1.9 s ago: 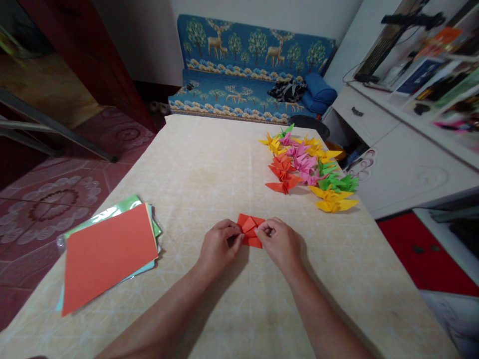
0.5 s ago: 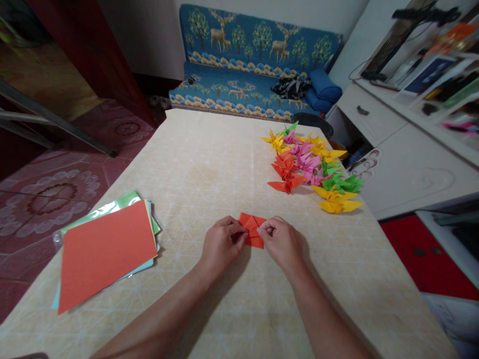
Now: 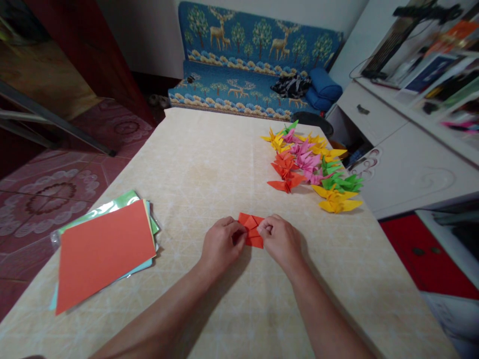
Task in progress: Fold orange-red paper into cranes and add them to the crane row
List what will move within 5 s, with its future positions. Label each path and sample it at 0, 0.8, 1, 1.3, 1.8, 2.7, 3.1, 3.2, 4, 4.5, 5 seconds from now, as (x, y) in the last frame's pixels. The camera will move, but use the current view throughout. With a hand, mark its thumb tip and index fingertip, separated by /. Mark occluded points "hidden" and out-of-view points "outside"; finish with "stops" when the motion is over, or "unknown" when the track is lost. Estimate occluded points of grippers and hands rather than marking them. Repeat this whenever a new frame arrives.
folded orange-red paper: (252, 230) (252, 230) (252, 231) (253, 231) (253, 231) (251, 231) (251, 229) (250, 229) (250, 226) (244, 226) (244, 225)
left hand: (242, 235)/(247, 237) (243, 234)/(242, 241) (243, 235)/(242, 242) (244, 237)/(248, 234) (246, 235)/(254, 230) (245, 236)/(255, 230) (246, 235)/(255, 231) (246, 235)/(255, 231) (241, 235)/(252, 234) (235, 242)/(243, 242) (237, 240)/(241, 245)
right hand: (266, 229)/(263, 234) (266, 229)/(264, 233) (266, 230)/(264, 235) (265, 230)/(264, 234) (265, 229)/(264, 234) (257, 227)/(256, 229) (258, 225)/(255, 228) (256, 224)/(254, 226) (254, 232)/(249, 235) (248, 237)/(242, 237) (247, 236)/(245, 237)

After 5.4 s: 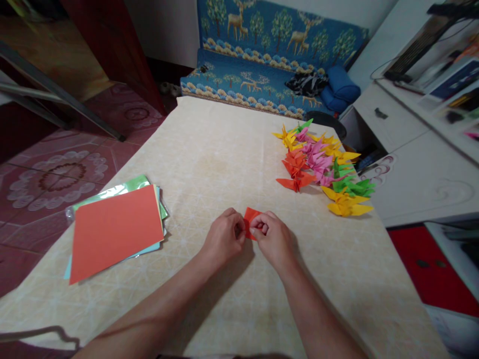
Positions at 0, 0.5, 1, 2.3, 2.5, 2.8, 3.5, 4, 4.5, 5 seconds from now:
folded orange-red paper: (251, 221) (257, 226) (256, 222) (254, 224) (254, 217) (249, 219) (256, 224) (257, 219) (264, 208) (263, 210)
left hand: (241, 233)/(244, 233) (237, 233)/(252, 230) (243, 239)/(255, 237) (240, 246)/(250, 235) (264, 252)/(272, 230) (288, 270)/(276, 225) (237, 251)/(244, 236) (239, 226)/(229, 200) (255, 198)/(254, 192) (264, 208)/(262, 198)
right hand: (258, 229)/(254, 230) (274, 229)/(270, 227) (242, 248)/(251, 218) (253, 254)/(260, 219) (263, 253)/(259, 223) (262, 252)/(256, 224) (259, 230)/(262, 213) (257, 217)/(260, 216) (267, 204)/(265, 206) (274, 202)/(270, 209)

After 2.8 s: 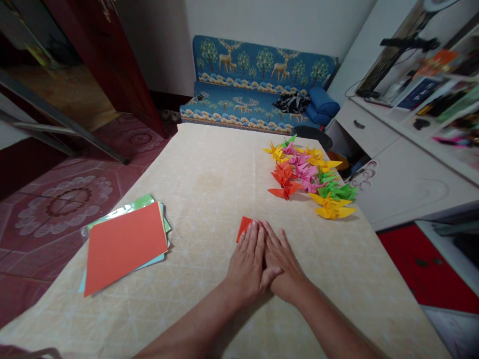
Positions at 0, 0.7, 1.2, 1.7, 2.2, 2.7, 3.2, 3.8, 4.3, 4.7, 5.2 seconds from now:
folded orange-red paper: (244, 227) (251, 232) (251, 227) (257, 216) (255, 218) (252, 219) (250, 221) (246, 218) (247, 221) (244, 226) (246, 227)
left hand: (281, 271)/(268, 231) (234, 258)/(241, 243) (234, 233)/(225, 211) (248, 208)/(247, 203) (255, 216)/(254, 208) (250, 209)/(252, 210) (248, 207)/(250, 210) (244, 205)/(246, 210) (247, 208)/(250, 210) (248, 210)/(251, 213) (248, 209)/(252, 216)
right hand: (258, 258)/(250, 231) (254, 237)/(256, 221) (251, 225)/(253, 224) (259, 212)/(258, 214) (265, 210)/(262, 216) (249, 226)/(250, 220) (264, 212)/(260, 221) (260, 219)/(255, 218) (257, 221)/(258, 200) (252, 232)/(248, 218) (255, 222)/(250, 222)

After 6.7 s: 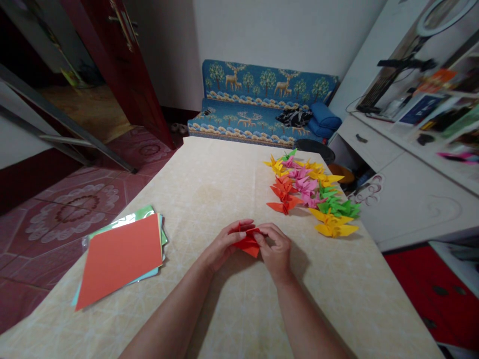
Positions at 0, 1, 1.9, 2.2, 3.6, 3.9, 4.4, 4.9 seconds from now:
left hand: (246, 234)/(253, 222) (243, 243)/(252, 222) (252, 234)/(253, 228) (254, 240)/(257, 224) (246, 233)/(251, 229) (244, 230)/(250, 230) (239, 225)/(251, 230) (239, 224)/(252, 236)
right hand: (258, 232)/(255, 234) (258, 232)/(254, 233) (253, 241)/(248, 234) (259, 240)/(249, 231) (260, 236)/(249, 236) (258, 235)/(248, 234) (254, 236)/(248, 236) (254, 233)/(253, 237)

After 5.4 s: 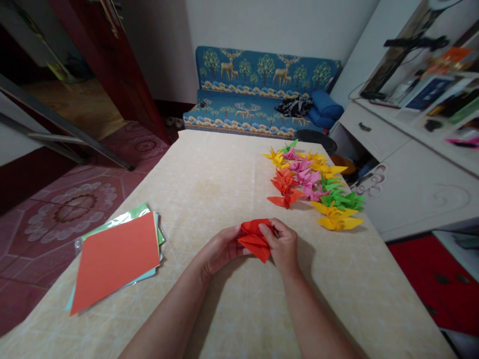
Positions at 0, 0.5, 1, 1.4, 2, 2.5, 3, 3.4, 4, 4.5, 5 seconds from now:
left hand: (243, 227)/(254, 229) (239, 228)/(249, 229) (241, 231)/(251, 230) (246, 233)/(257, 230) (250, 232)/(262, 233) (252, 230)/(260, 239) (252, 231)/(260, 234) (254, 231)/(260, 227) (250, 227)/(257, 224) (251, 228)/(258, 225) (255, 231)/(261, 229)
right hand: (262, 226)/(262, 231) (254, 236)/(249, 231) (256, 234)/(250, 231) (256, 229)/(255, 227) (257, 233)/(256, 229) (257, 234)/(256, 230) (254, 235)/(254, 230) (256, 235)/(256, 232) (253, 239)/(252, 229) (255, 235)/(254, 230) (258, 231)/(259, 235)

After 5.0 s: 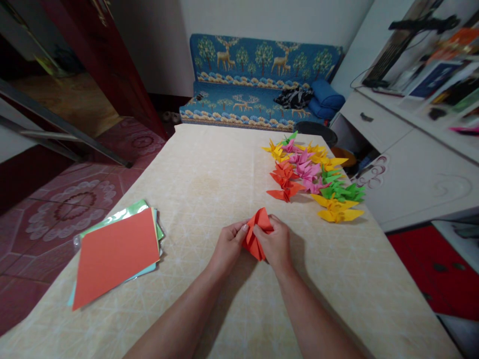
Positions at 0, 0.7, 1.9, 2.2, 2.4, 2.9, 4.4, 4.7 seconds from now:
folded orange-red paper: (257, 234) (260, 240) (241, 213) (240, 211) (241, 212) (241, 214) (240, 214) (238, 216)
left hand: (254, 224)/(261, 223) (257, 228)/(263, 229) (234, 215)/(242, 218) (236, 216)/(242, 214) (239, 216)/(243, 212) (238, 215)/(242, 211) (234, 213)/(240, 212) (235, 214)/(237, 211)
right hand: (258, 225)/(259, 229) (263, 220)/(261, 220) (244, 229)/(244, 228) (247, 226)/(244, 224) (249, 225)/(245, 226) (249, 225)/(245, 222) (250, 224)/(262, 229) (243, 230)/(255, 221)

